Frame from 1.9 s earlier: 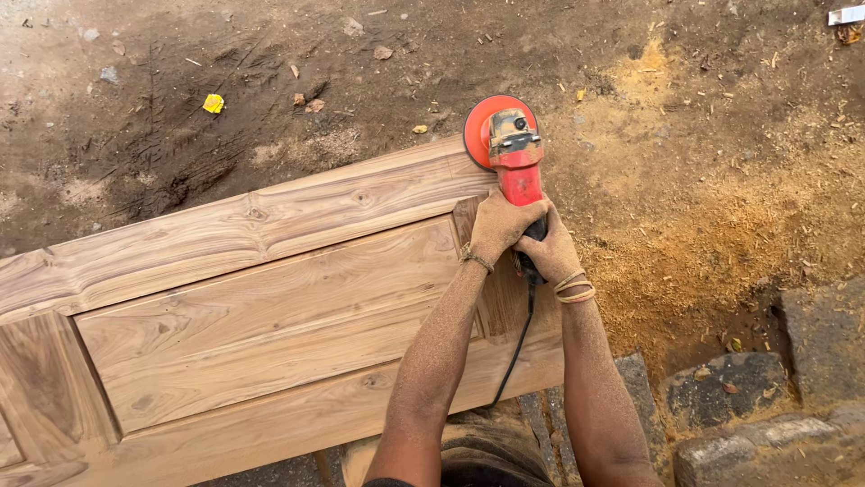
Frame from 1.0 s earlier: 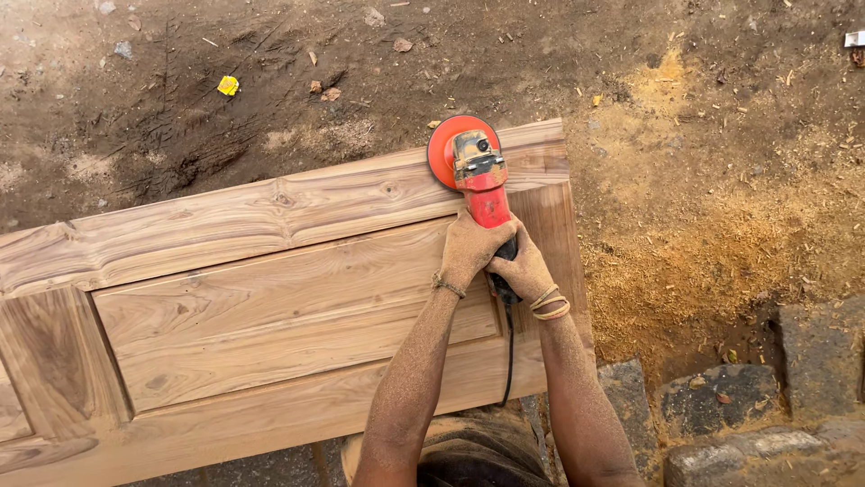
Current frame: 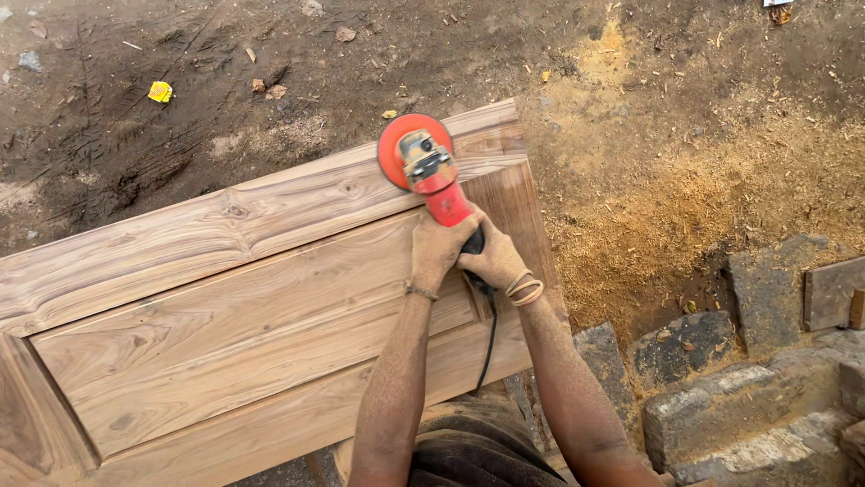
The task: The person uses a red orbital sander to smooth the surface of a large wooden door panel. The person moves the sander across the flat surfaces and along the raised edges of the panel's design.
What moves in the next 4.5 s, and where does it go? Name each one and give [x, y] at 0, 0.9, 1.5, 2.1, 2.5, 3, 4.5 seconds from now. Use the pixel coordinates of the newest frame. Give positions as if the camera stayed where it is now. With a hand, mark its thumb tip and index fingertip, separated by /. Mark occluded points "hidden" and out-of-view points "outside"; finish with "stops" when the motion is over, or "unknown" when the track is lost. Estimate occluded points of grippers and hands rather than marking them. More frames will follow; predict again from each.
red electric disc sander: [437, 184] [527, 156] [538, 225] [450, 203] [539, 189] [391, 247] [498, 242]
left hand: [476, 216]/[460, 212] [556, 204]/[510, 200] [568, 268]/[523, 259] [491, 239]/[477, 235] [563, 239]/[520, 228] [432, 284]/[405, 271] [528, 288]/[487, 274]
right hand: [454, 257]/[468, 205] [527, 238]/[536, 204] [533, 298]/[545, 260] [465, 278]/[477, 228] [526, 264]/[538, 240] [414, 317]/[426, 272] [496, 318]/[511, 287]

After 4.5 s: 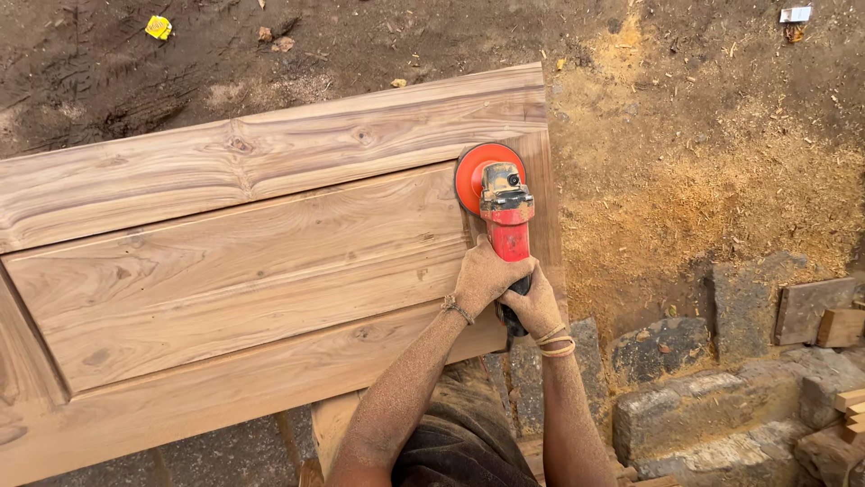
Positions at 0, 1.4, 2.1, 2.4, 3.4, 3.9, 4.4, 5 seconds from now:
red electric disc sander: [507, 215] [472, 130] [545, 183] [435, 203] [407, 184] [490, 237] [485, 317] [505, 363]
left hand: [533, 263]/[490, 247] [510, 178]/[468, 172] [566, 234]/[520, 218] [469, 252]/[439, 240] [431, 233]/[404, 223] [501, 297]/[472, 270] [485, 375]/[457, 334] [494, 410]/[476, 367]
right hand: [495, 291]/[514, 263] [482, 214]/[494, 190] [525, 257]/[541, 235] [439, 283]/[455, 256] [401, 265]/[425, 239] [460, 311]/[479, 293] [444, 378]/[470, 360] [458, 408]/[475, 392]

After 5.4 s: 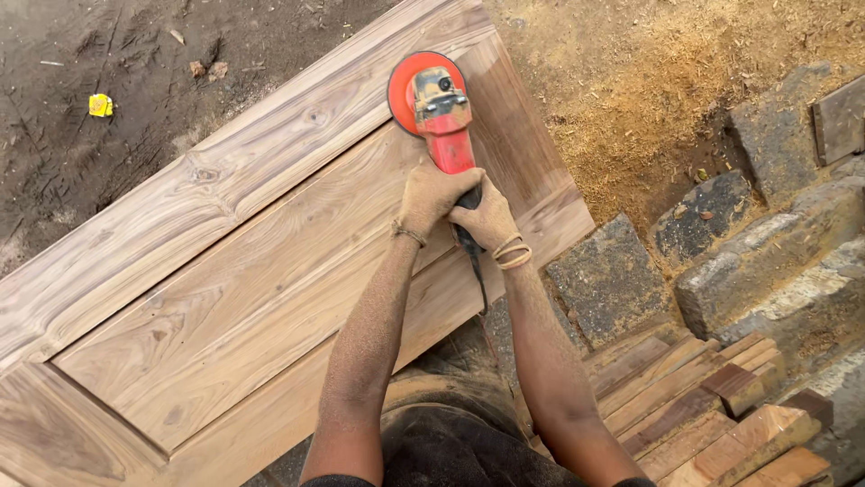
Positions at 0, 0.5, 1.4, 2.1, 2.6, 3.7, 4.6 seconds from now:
red electric disc sander: [445, 123] [506, 192] [482, 154] [525, 203] [561, 264] [548, 228] [473, 86]
left hand: [479, 172]/[440, 162] [534, 242]/[495, 231] [513, 203]/[478, 195] [549, 254]/[504, 235] [572, 315]/[538, 287] [569, 276]/[524, 256] [507, 137]/[478, 140]
right hand: [451, 210]/[467, 183] [496, 269]/[513, 245] [480, 237]/[494, 218] [508, 282]/[528, 255] [529, 329]/[546, 311] [526, 302]/[547, 281] [479, 185]/[495, 159]

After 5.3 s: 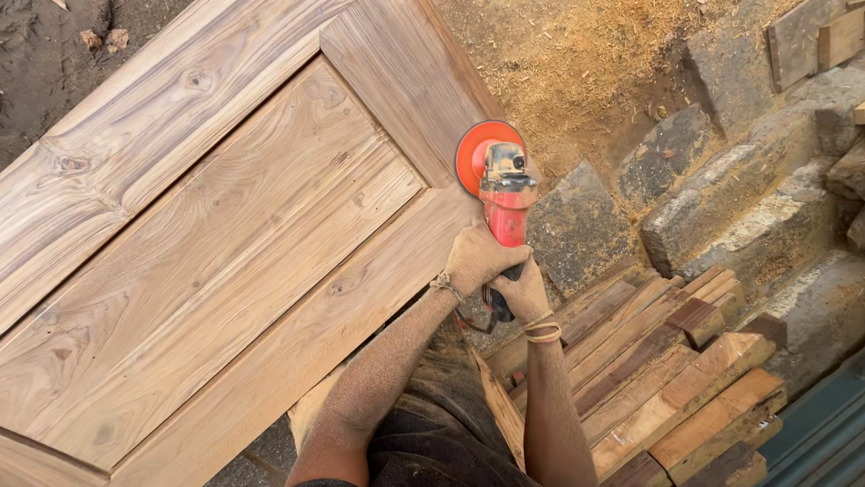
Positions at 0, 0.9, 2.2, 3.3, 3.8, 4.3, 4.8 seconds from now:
red electric disc sander: [507, 200] [429, 38] [407, 22] [600, 281] [567, 293] [458, 156] [365, 79]
left hand: [528, 252]/[487, 232] [472, 94]/[427, 98] [455, 75]/[422, 79] [592, 349]/[552, 302] [564, 363]/[522, 310] [491, 210]/[447, 187] [411, 127]/[388, 116]
right hand: [488, 275]/[504, 255] [440, 145]/[455, 111] [427, 128]/[443, 89] [537, 343]/[554, 326] [502, 353]/[559, 319] [441, 246]/[475, 182] [382, 182]/[403, 103]

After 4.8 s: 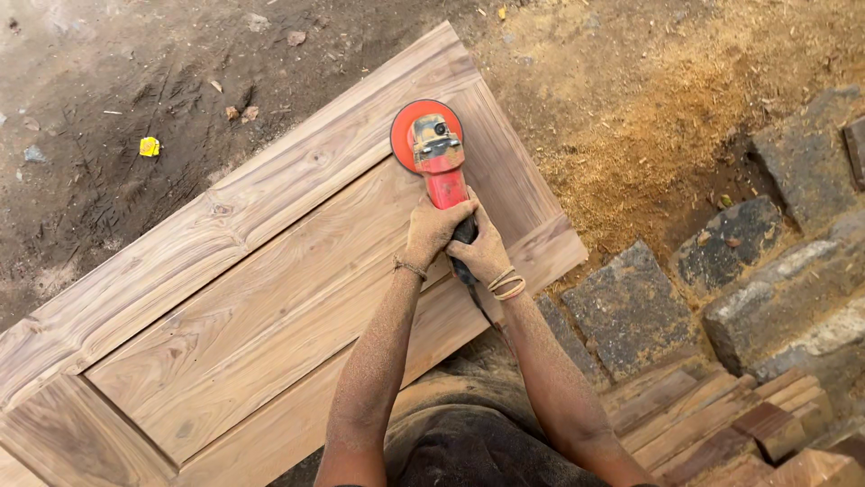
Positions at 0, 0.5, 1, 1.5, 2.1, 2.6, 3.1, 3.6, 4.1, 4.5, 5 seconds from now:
red electric disc sander: [441, 162] [477, 226] [502, 287] [515, 276] [463, 168] [502, 230] [538, 302] [473, 192] [494, 214] [542, 306] [499, 240]
left hand: [473, 202]/[455, 190] [503, 269]/[484, 252] [524, 332]/[491, 303] [536, 323]/[506, 300] [493, 212]/[472, 198] [526, 277]/[504, 264] [555, 353]/[526, 329] [506, 231]/[485, 216] [532, 252]/[512, 241] [567, 356]/[535, 331] [533, 280]/[507, 259]
right hand: [443, 243]/[468, 183] [476, 305]/[496, 251] [487, 361]/[516, 311] [496, 349]/[524, 301] [468, 247]/[489, 192] [496, 308]/[516, 268] [516, 373]/[548, 331] [480, 269]/[496, 216] [505, 287]/[521, 229] [534, 375]/[557, 328] [508, 311]/[523, 259]

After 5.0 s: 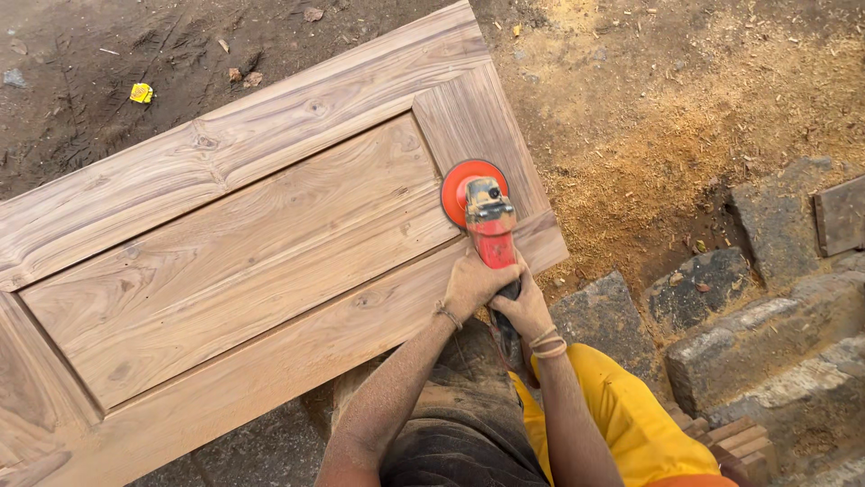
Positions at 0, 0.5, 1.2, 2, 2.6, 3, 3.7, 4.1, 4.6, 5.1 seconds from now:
red electric disc sander: [491, 226] [492, 132] [492, 313] [540, 274] [559, 286] [412, 362] outside [148, 441] outside outside
left hand: [519, 267]/[496, 247] [532, 166]/[516, 165] [529, 354]/[503, 333] [587, 304]/[553, 293] [599, 332]/[569, 316] [446, 406]/[431, 385] outside [193, 466]/[183, 450] [46, 375]/[60, 363] [45, 366]/[67, 355]
right hand: [489, 297]/[511, 249] [515, 209]/[526, 153] [509, 383]/[516, 328] [568, 337]/[568, 284] [575, 351]/[577, 317] [444, 419]/[444, 377] outside/[241, 483] outside/[190, 430] [26, 434]/[31, 357] [46, 416]/[36, 350]

